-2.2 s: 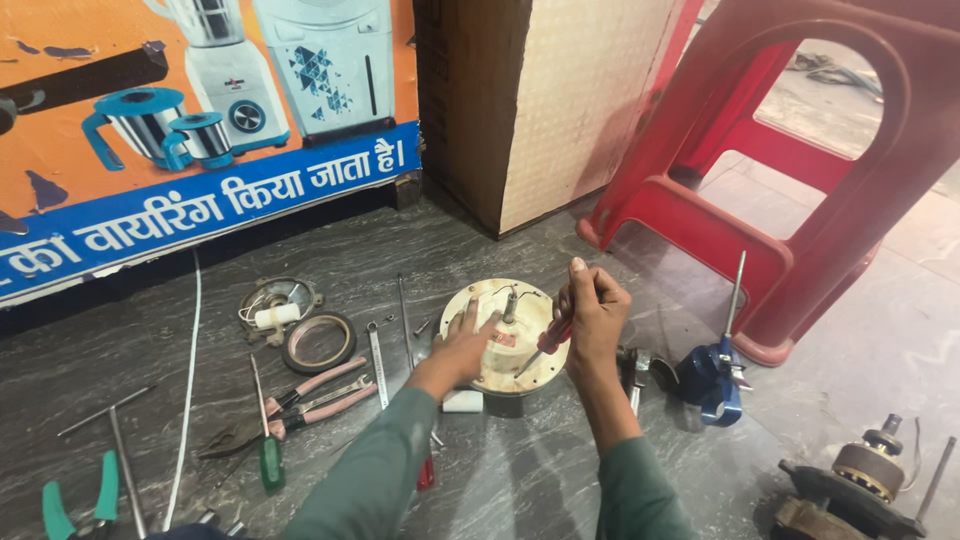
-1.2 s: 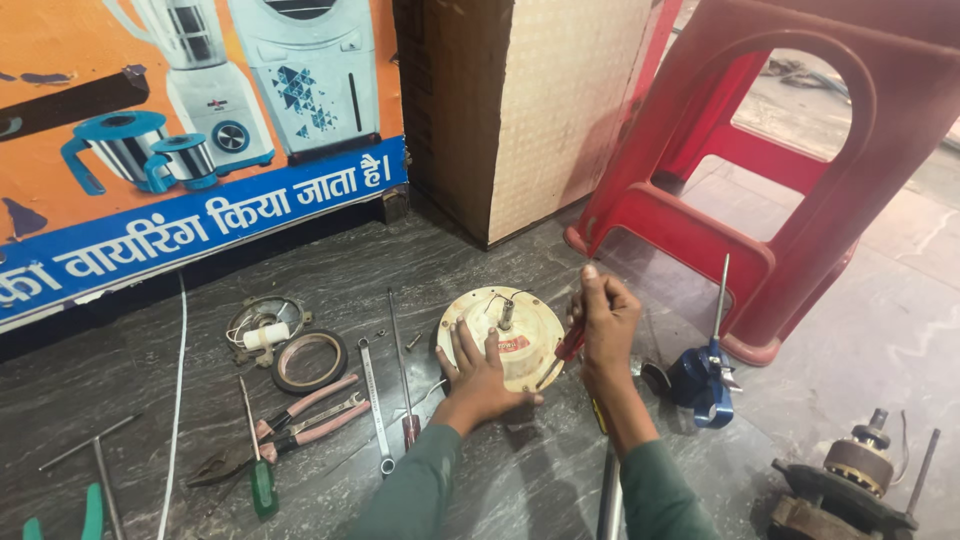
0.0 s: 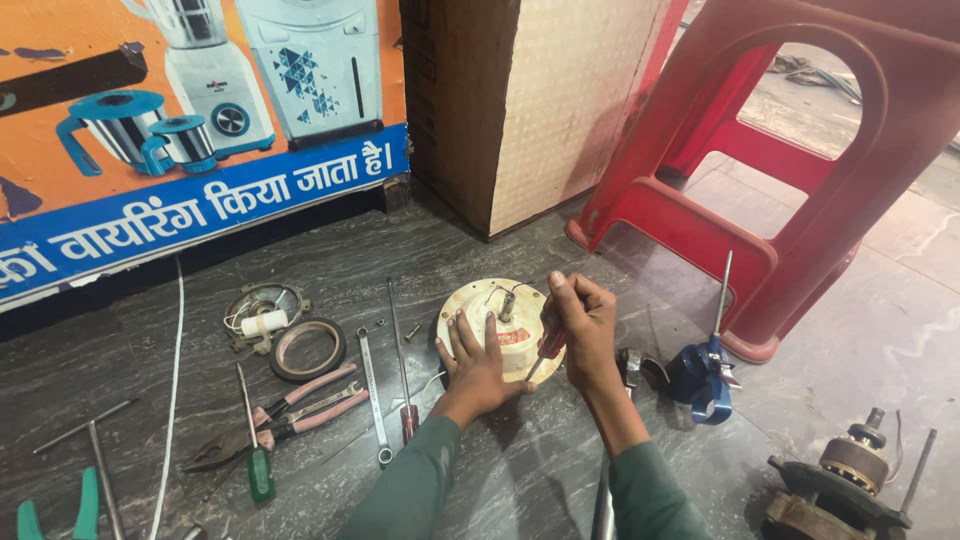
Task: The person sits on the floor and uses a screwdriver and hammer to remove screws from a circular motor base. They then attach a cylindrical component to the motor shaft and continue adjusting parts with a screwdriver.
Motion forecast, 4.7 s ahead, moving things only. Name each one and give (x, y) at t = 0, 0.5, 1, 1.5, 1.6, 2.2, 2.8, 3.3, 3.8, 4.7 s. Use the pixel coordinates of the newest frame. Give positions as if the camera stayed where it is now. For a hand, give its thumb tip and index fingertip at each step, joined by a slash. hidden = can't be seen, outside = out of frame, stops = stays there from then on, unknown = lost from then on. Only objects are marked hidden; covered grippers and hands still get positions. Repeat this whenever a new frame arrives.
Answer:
red-handled screwdriver: (550, 342) (543, 323) (528, 328) (537, 329) (546, 327) (520, 335) (551, 342) (558, 348) (541, 345) (566, 312)
left hand: (539, 390)/(486, 313) (534, 392)/(485, 314) (534, 402)/(488, 314) (528, 399)/(485, 314) (527, 400)/(485, 313) (507, 394)/(481, 315) (528, 386)/(502, 295) (535, 386)/(485, 302) (546, 380)/(482, 302) (544, 377)/(484, 301)
right hand: (558, 278)/(557, 312) (533, 276)/(547, 250) (525, 312)/(510, 278) (555, 320)/(529, 301) (555, 310)/(549, 287) (495, 320)/(499, 312) (547, 272)/(556, 310) (578, 260)/(571, 296) (525, 336)/(515, 346) (591, 262)/(573, 272)

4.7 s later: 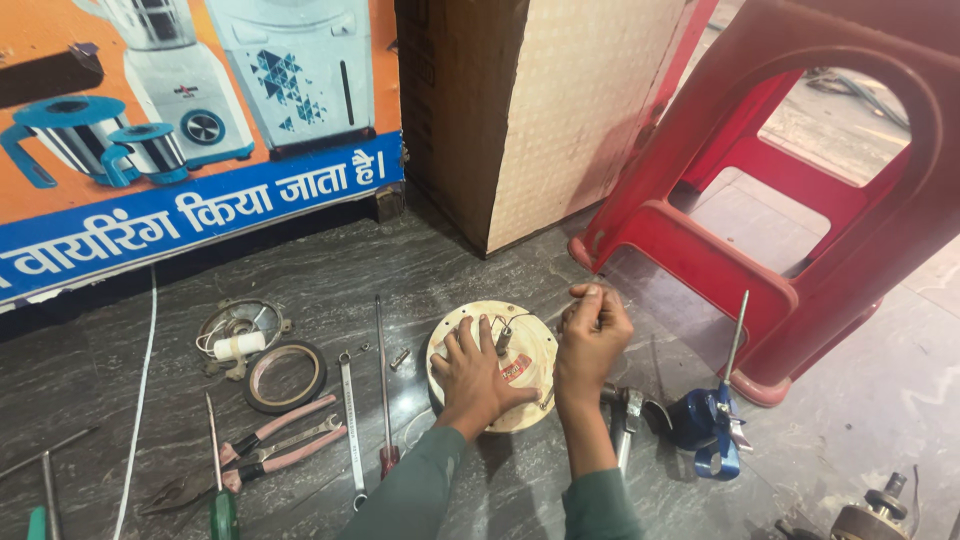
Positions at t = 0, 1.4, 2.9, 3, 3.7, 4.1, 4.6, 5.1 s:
red-handled screwdriver: (564, 339) (568, 366) (576, 369) (587, 371) (559, 371) (562, 376) (578, 369) (609, 357)
left hand: (538, 399)/(478, 316) (538, 401)/(479, 314) (530, 402)/(476, 314) (531, 402)/(474, 314) (530, 406)/(481, 317) (537, 404)/(482, 317) (539, 398)/(478, 316) (528, 382)/(479, 342)
right hand: (592, 288)/(573, 296) (574, 297)/(590, 291) (586, 302)/(615, 305) (613, 302)/(639, 309) (551, 308)/(577, 298) (571, 302)/(601, 306) (626, 293)/(643, 303) (646, 284)/(676, 293)

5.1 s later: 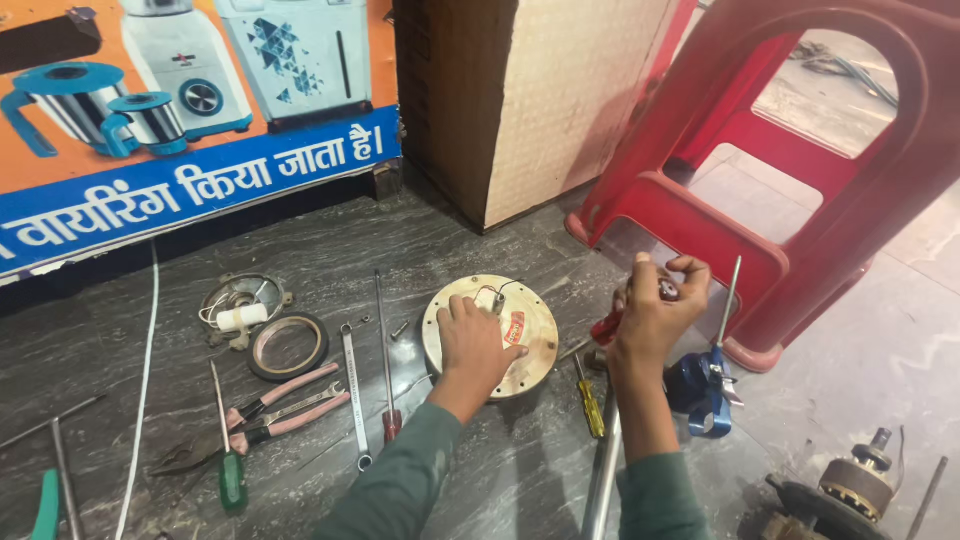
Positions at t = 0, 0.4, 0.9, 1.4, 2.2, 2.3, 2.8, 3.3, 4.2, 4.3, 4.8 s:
red-handled screwdriver: (606, 327) (586, 356) (578, 350) (565, 347) (559, 345) (553, 340) (543, 329) (555, 335) (537, 324) (545, 334) (568, 317)
left hand: (527, 358)/(478, 320) (529, 370)/(474, 294) (531, 368)/(460, 293) (525, 379)/(469, 296) (527, 377)/(470, 296) (526, 377)/(470, 298) (527, 374)/(469, 297) (528, 376)/(472, 296) (526, 366)/(462, 290) (522, 373)/(459, 293) (528, 374)/(443, 307)
right hand: (642, 254)/(671, 263) (611, 286)/(635, 294) (609, 286)/(630, 296) (598, 276)/(619, 285) (572, 275)/(582, 280) (554, 273)/(553, 280) (540, 311)/(535, 263) (551, 298)/(569, 286) (518, 299)/(525, 293) (531, 306)/(522, 299) (546, 273)/(549, 308)

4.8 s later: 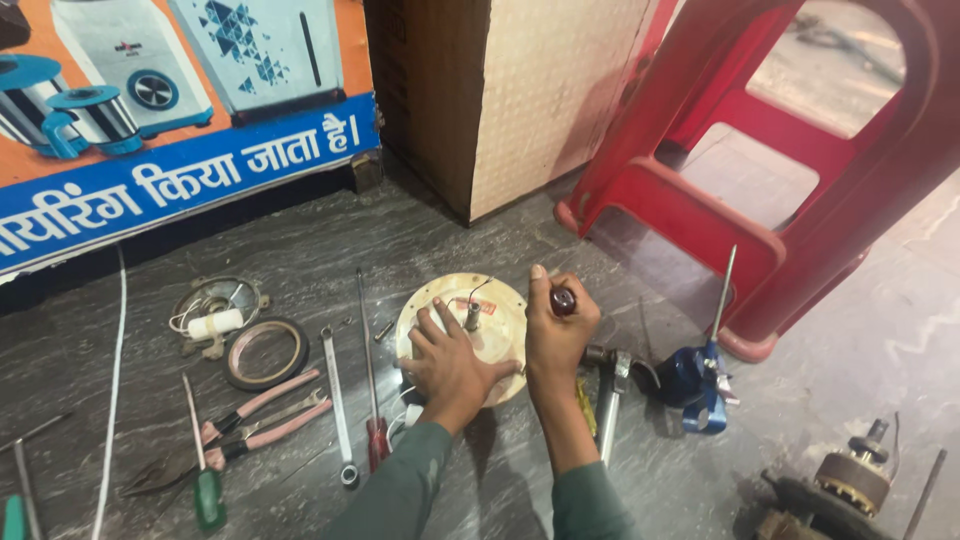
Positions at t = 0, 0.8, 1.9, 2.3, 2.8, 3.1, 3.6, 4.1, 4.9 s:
red-handled screwdriver: (558, 312) (549, 297) (550, 305) (551, 291) (540, 261) (555, 249) (540, 271) (530, 252) hidden
round cream motor base: (466, 339) (465, 345) (466, 348) (468, 353) (479, 370) (498, 391) (488, 393) (490, 396) (505, 396)
left hand: (520, 368)/(431, 302) (483, 392)/(459, 296) (472, 391)/(472, 290) (496, 394)/(470, 297) (534, 378)/(447, 328) (554, 388)/(461, 341) (510, 429)/(504, 332) (539, 431)/(493, 330) (557, 426)/(504, 335)
right hand: (534, 267)/(539, 303) (528, 264)/(535, 295) (563, 241)/(559, 269) (572, 224)/(561, 253) (572, 207)/(551, 216) (562, 208)/(543, 227) (555, 215)/(542, 225) (538, 206)/(522, 236) (487, 209)/(479, 218)

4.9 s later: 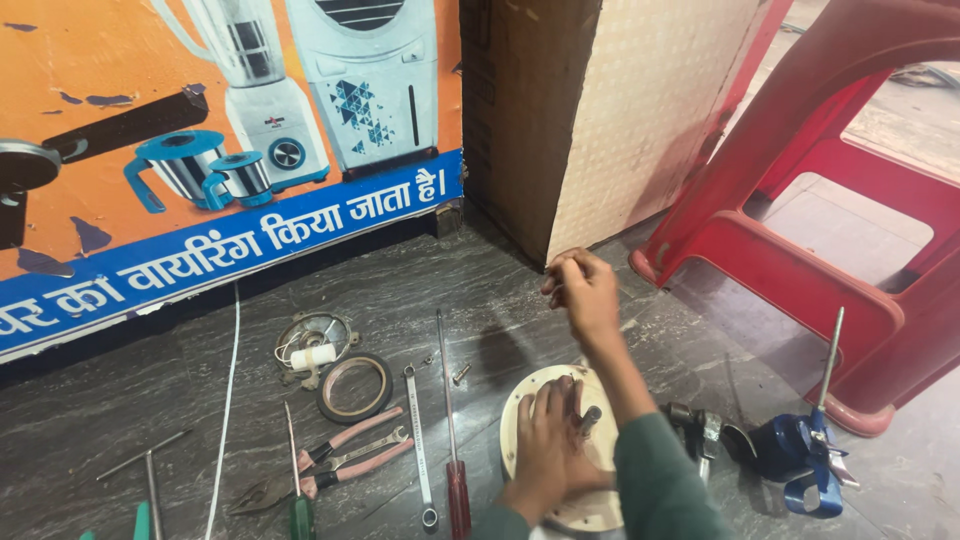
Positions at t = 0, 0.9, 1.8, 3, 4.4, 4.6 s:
red-handled screwdriver: hidden (664, 367) (657, 352) (657, 394) (664, 395) (681, 398)
round cream motor base: (573, 445) (568, 453) (563, 434) (561, 415) (568, 410) (568, 409)
left hand: (628, 484)/(572, 381) (563, 502)/(599, 404) (571, 471)/(577, 376) (598, 451)/(570, 349) (600, 448)/(577, 348) (605, 446)/(578, 347)
right hand: (561, 255)/(553, 263) (686, 289)/(682, 324) (705, 291)/(683, 319) (650, 355)/(671, 395) (700, 308)/(683, 342) (748, 315)/(723, 346)

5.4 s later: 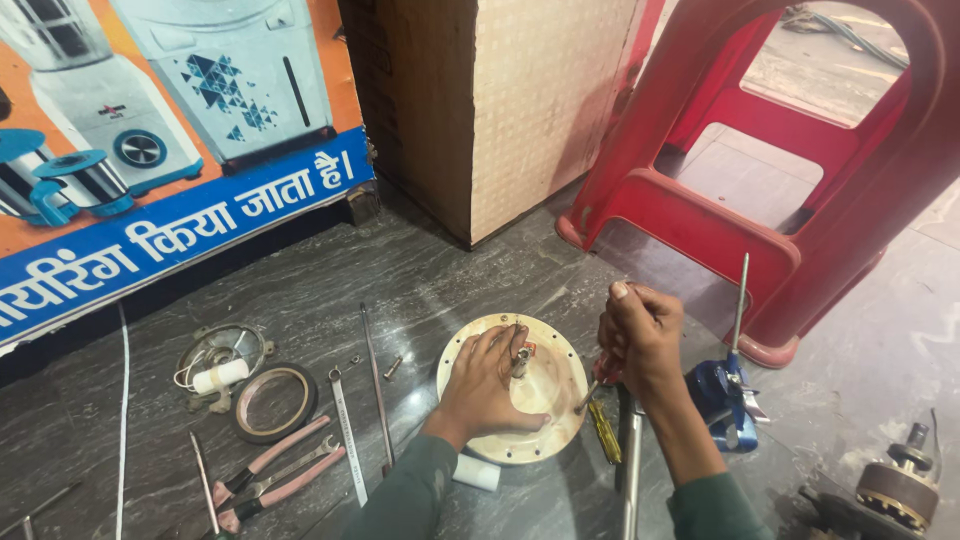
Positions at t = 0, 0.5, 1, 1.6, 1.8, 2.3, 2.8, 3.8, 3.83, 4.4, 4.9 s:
red-handled screwdriver: (606, 369) (605, 366) (619, 314) (611, 318) (589, 348) (590, 376) (608, 378) (600, 373) (598, 372) (593, 381) (599, 391)
left hand: (540, 424)/(519, 327) (540, 425)/(512, 328) (548, 419)/(491, 335) (515, 435)/(492, 336) (542, 419)/(480, 333) (561, 413)/(466, 349) (566, 408)/(470, 357) (571, 413)/(472, 357) (571, 412)/(472, 356) (559, 421)/(475, 340) (560, 426)/(477, 340)
right hand: (620, 293)/(623, 327) (630, 275)/(622, 305) (628, 257)/(611, 293) (625, 224)/(624, 268) (590, 250)/(586, 287) (600, 289)/(596, 322) (632, 295)/(624, 329) (596, 309)/(600, 338) (596, 312)/(602, 341) (599, 310)/(615, 343) (628, 307)/(622, 339)

